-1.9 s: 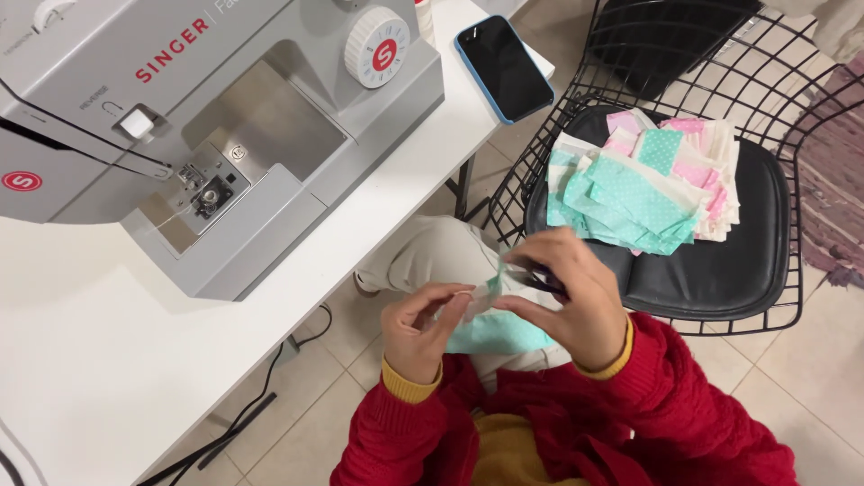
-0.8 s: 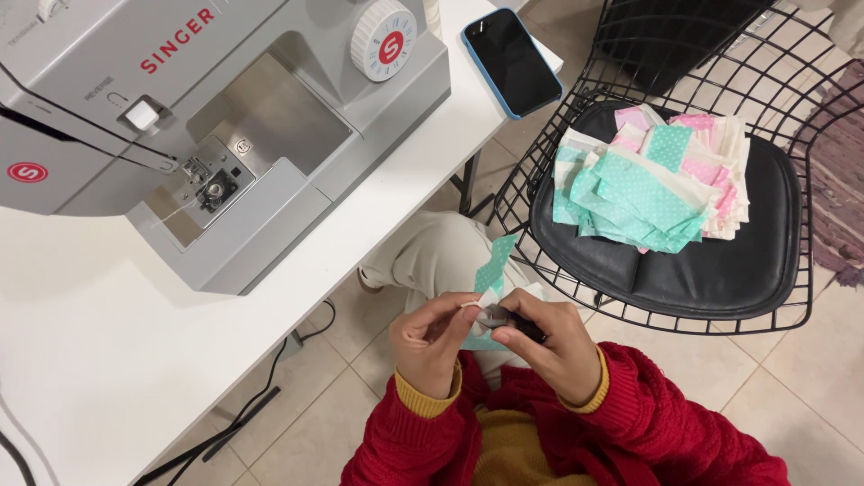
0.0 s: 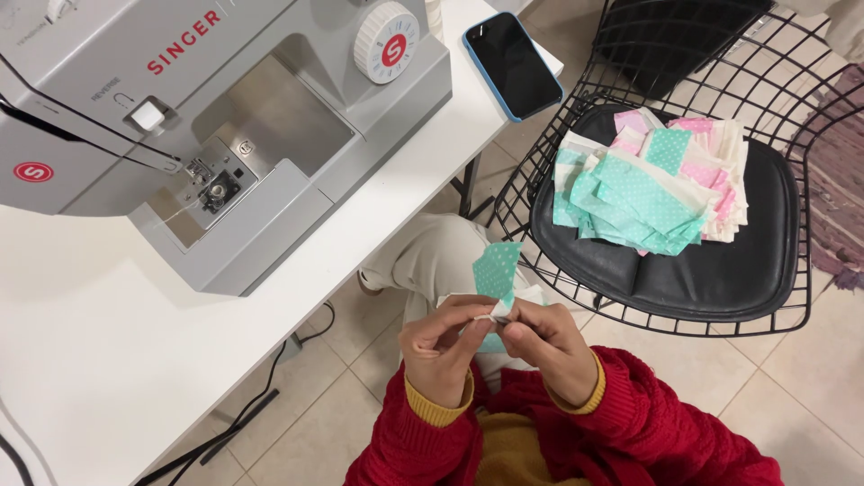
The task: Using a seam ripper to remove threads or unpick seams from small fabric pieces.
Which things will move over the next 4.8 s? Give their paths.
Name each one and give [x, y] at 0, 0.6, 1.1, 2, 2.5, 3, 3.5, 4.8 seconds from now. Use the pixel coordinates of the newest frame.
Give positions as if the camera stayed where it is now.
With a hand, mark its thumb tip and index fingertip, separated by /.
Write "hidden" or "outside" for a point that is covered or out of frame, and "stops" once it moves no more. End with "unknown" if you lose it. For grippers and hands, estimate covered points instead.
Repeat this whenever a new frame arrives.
black thread snips: [508, 325] [514, 325] [515, 323] [553, 327] [576, 314] [667, 173] [683, 197] [548, 281]
mint and white fabric piece: [497, 277] [506, 277] [506, 278] [505, 330] [505, 322] [508, 313] [508, 313] hidden
mint and white fabric piece: [644, 194] [644, 194] [644, 194] [644, 194] [644, 194] [634, 178] [655, 162] [577, 348]
left hand: [485, 321]/[491, 309] [490, 322]/[496, 310] [496, 325]/[500, 310] [503, 324]/[491, 297] [456, 326]/[450, 324] [428, 299]/[421, 288] [477, 287]/[471, 268] [526, 316]/[523, 312]
right hand: [513, 327]/[490, 330] [513, 332]/[497, 332] [518, 331]/[501, 334] [524, 333]/[521, 302] [562, 315]/[566, 314] [636, 166]/[646, 157] [647, 185]/[662, 185] [532, 298]/[522, 300]

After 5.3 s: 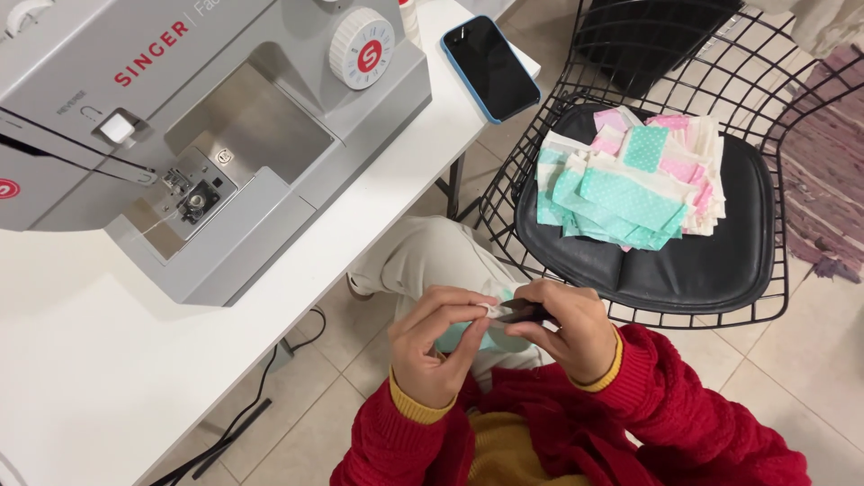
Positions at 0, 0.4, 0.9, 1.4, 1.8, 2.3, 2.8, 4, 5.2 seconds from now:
black thread snips: [520, 312] [512, 320] [505, 320] [520, 330] [511, 330] [509, 324] [511, 329] [507, 336] [558, 329]
mint and white fabric piece: [481, 324] [475, 334] [468, 335] [455, 325] [452, 325] [454, 330] [460, 330] [469, 324] [464, 332]
left hand: [486, 319]/[485, 313] [484, 324]/[485, 320] [478, 322]/[477, 323] [459, 311]/[462, 307] [462, 311]/[465, 306] [469, 313]/[471, 301] [468, 313]/[473, 298] [477, 319]/[482, 306] [463, 312]/[466, 309]
right hand: [505, 334]/[522, 299] [496, 337]/[509, 311] [491, 336]/[504, 314] [506, 335]/[503, 322] [493, 346]/[492, 324] [494, 340]/[494, 317] [496, 345]/[497, 329] [521, 332]/[486, 342] [533, 349]/[516, 320]

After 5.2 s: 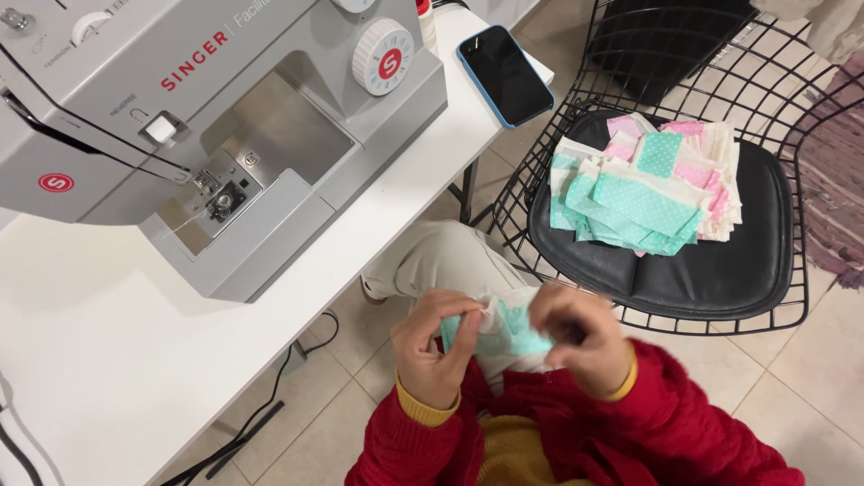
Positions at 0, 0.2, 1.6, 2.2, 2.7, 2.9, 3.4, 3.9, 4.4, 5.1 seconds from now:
black thread snips: [570, 329] [535, 309] [529, 291] [491, 326] [498, 330] [491, 315] [483, 317] [485, 317] [483, 321] [478, 320]
mint and white fabric piece: [481, 324] [484, 337] [486, 319] [478, 280] [478, 280] [482, 276] [485, 274] [485, 275] [488, 279] [486, 282]
left hand: [476, 311]/[479, 308] [447, 311]/[453, 305] [466, 327]/[469, 318] [455, 317]/[456, 308] [452, 313]/[455, 305] [458, 314]/[462, 302] [456, 315]/[463, 301] [457, 316]/[462, 307] stops
right hand: [545, 349]/[528, 321] [506, 340]/[497, 297] [501, 316]/[497, 289] [479, 337]/[488, 332] [485, 342]/[494, 332] [480, 333]/[488, 315] [471, 330]/[481, 317] [473, 331]/[481, 320] [472, 334]/[476, 318] [469, 333]/[475, 324]

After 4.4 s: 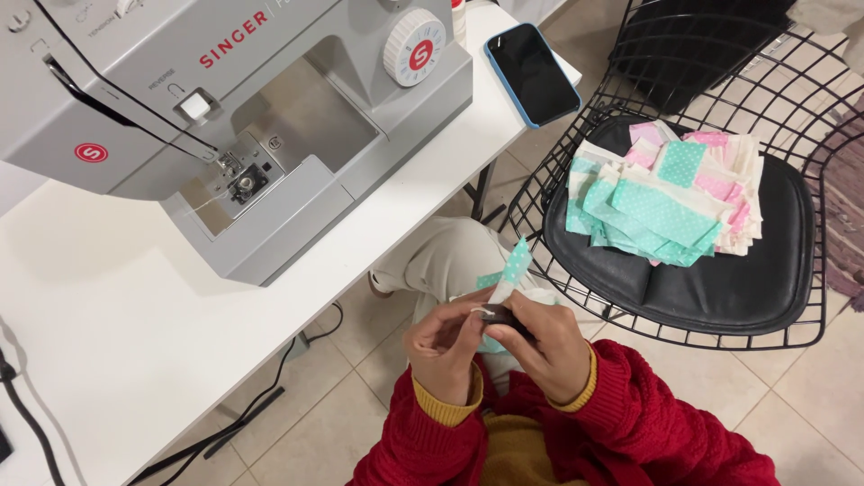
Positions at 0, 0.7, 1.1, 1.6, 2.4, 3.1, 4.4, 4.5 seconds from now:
mint and white fabric piece: [509, 274] [506, 277] [497, 274] [495, 275] [486, 274] [481, 274] [495, 280] [497, 279]
left hand: [476, 314]/[483, 304] [471, 314]/[476, 304] [477, 314]/[478, 297] [471, 312]/[474, 300] [461, 311]/[464, 301] [455, 307]/[455, 297] [468, 314]/[476, 304] [470, 314]/[477, 305]
right hand: [491, 328]/[495, 313] [487, 328]/[493, 319] [491, 321]/[495, 309] [489, 326]/[500, 318] [484, 322]/[495, 318] [490, 316]/[497, 309] [489, 328]/[490, 331] [490, 326]/[491, 335]

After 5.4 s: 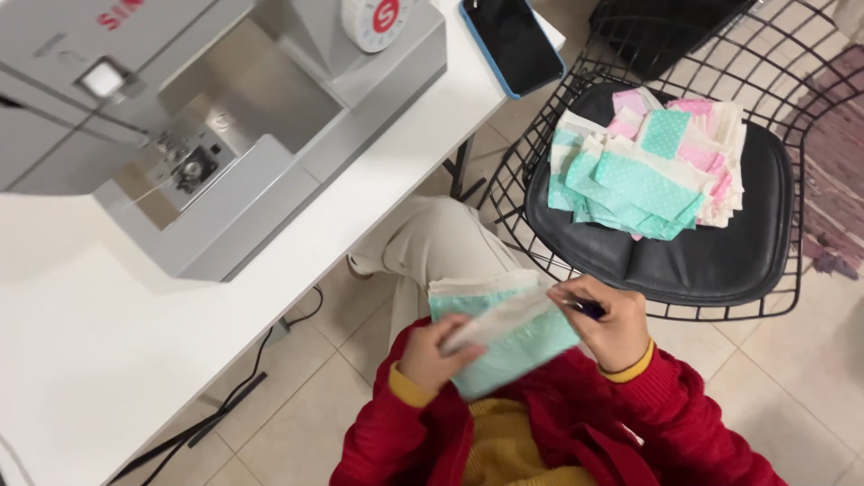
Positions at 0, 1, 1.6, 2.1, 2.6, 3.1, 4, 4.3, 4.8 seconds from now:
black thread snips: [581, 305] hidden [540, 280] [560, 277] [530, 303] [528, 305] [533, 304] [533, 302] [539, 304]
mint and white fabric piece: [510, 340] [468, 329] stops
mint and white fabric piece: [649, 180] [690, 145] [508, 308] [500, 311] [497, 309] [498, 304] [497, 310] stops
left hand: [481, 348]/[473, 321] [491, 273]/[494, 244] [498, 290]/[491, 276] [482, 297]/[486, 290] [481, 294]/[485, 285] [487, 297]/[488, 286] [489, 302]/[490, 291] stops
right hand: [555, 301]/[554, 288] [660, 179]/[671, 162] [510, 290]/[516, 251] [529, 287]/[531, 266] [510, 319]/[522, 290] [507, 318]/[517, 294] [511, 315]/[518, 306] [511, 309]/[519, 302] [516, 312]/[525, 302]

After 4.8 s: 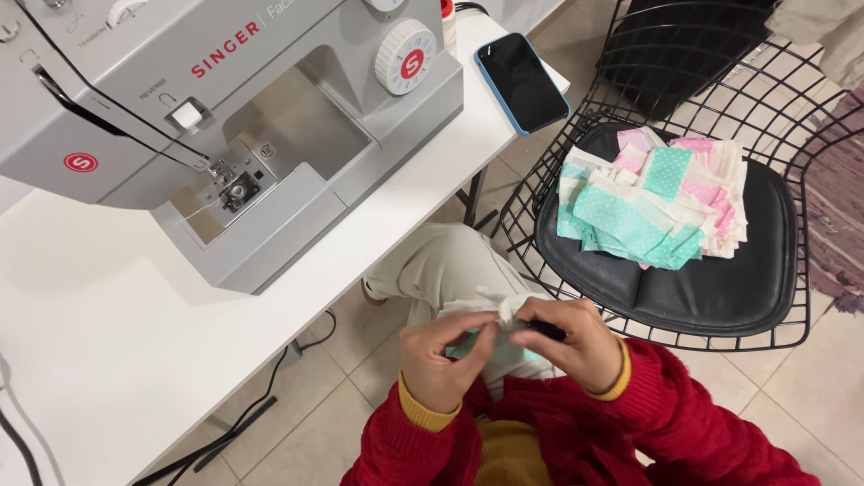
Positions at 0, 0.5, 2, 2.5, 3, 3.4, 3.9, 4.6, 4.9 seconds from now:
black thread snips: [539, 328] [553, 294] [493, 322] [485, 323] [490, 323] [490, 328] [500, 342] [581, 332] [619, 230]
mint and white fabric piece: [497, 331] [462, 339] [460, 287] [451, 286] [434, 286] [454, 286] [461, 290] [514, 333] [530, 312]
mint and white fabric piece: [632, 219] [632, 219] [632, 219] [632, 219] [632, 219] [632, 219] [632, 219] [632, 219] [642, 200]
left hand: [491, 327]/[491, 317] [386, 320]/[393, 319] [460, 326]/[461, 314] [454, 325]/[452, 314] [449, 321]/[447, 310] [454, 325]/[455, 314] [452, 326]/[454, 316] [474, 346]/[465, 326] [444, 312]/[426, 286]
right hand: [517, 336]/[525, 326] [522, 327]/[517, 313] [477, 336]/[490, 327] [474, 326]/[481, 328] [474, 335]/[489, 331] [475, 338]/[490, 336] [486, 350]/[497, 340] [568, 330]/[571, 316] [600, 242]/[612, 227]

